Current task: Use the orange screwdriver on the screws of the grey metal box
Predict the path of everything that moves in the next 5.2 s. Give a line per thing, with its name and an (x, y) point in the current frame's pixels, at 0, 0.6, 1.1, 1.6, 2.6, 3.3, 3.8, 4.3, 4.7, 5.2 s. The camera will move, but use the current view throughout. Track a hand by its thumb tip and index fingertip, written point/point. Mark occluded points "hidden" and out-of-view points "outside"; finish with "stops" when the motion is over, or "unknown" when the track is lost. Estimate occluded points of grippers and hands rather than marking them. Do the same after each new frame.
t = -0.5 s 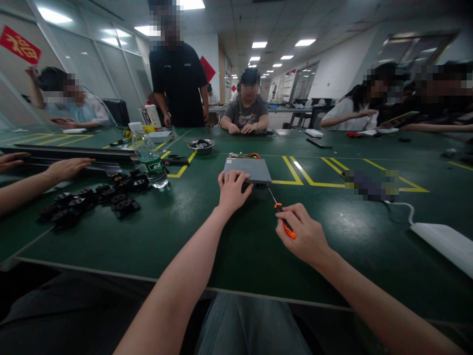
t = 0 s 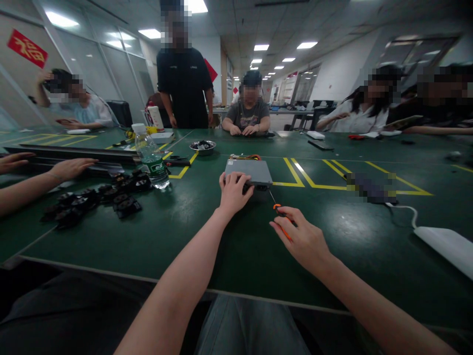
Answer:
right hand: (375, 223)/(374, 219) (379, 221)/(380, 215) (380, 223)/(378, 213) (380, 222)/(375, 213) (380, 221)/(375, 214) (380, 221)/(377, 214) (382, 217)/(381, 209) (381, 218)/(381, 210) (383, 216)/(385, 209) (379, 219)/(380, 211)

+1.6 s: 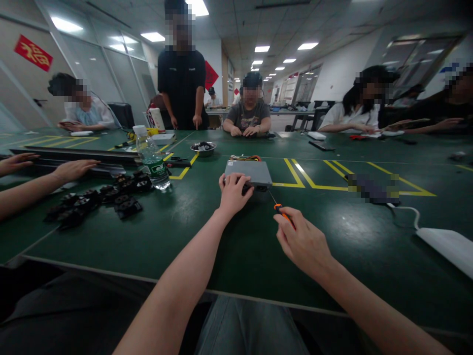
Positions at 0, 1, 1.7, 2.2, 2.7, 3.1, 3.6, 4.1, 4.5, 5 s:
right hand: (379, 223)/(375, 214) (379, 222)/(374, 215) (379, 221)/(376, 215) (381, 218)/(380, 210) (381, 219)/(381, 211) (383, 217)/(384, 210) (379, 220)/(380, 212) (376, 224)/(372, 215) (376, 223)/(374, 215) (379, 222)/(376, 213)

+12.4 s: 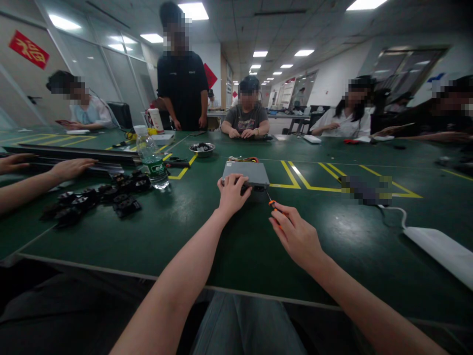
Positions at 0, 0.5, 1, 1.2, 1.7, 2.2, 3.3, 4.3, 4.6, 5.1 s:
orange and black screwdriver: (273, 205) (273, 206) (271, 208) (265, 208) (263, 206) (264, 203) (257, 207) stops
right hand: (371, 220)/(369, 213) (371, 221)/(368, 213) (370, 223)/(366, 215) (365, 225)/(361, 218) (363, 222)/(358, 216) (363, 218)/(359, 210) (351, 225)/(345, 216) (352, 224)/(339, 216) (350, 222)/(344, 213) (354, 220)/(343, 211)

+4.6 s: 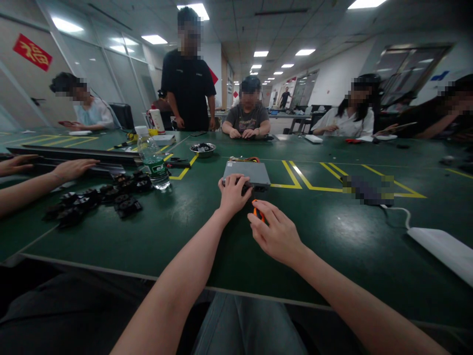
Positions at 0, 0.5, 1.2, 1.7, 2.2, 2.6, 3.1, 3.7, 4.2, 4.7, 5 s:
right hand: (351, 222)/(344, 214) (355, 221)/(344, 212) (353, 220)/(346, 212) (353, 223)/(343, 215) (359, 216)/(350, 207) (359, 216)/(349, 206) (357, 218)/(347, 209) (356, 217)/(347, 208) (355, 219)/(347, 210) stops

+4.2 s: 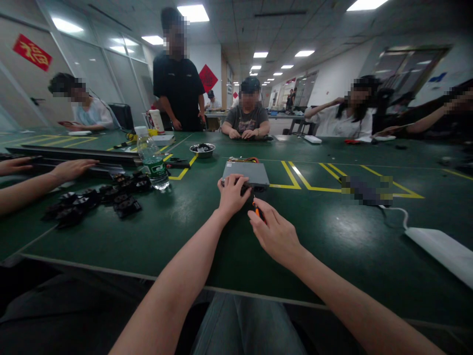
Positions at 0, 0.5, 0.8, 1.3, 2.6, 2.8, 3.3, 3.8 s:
orange and black screwdriver: (256, 206) (258, 211) (257, 208) (264, 205) (268, 204) (271, 205) stops
right hand: (354, 219)/(345, 210) (354, 221)/(343, 214) (353, 222)/(344, 214) (365, 217)/(363, 211) (369, 220)/(362, 208) (373, 217)/(363, 207) (371, 216)/(363, 205) (370, 218)/(359, 206)

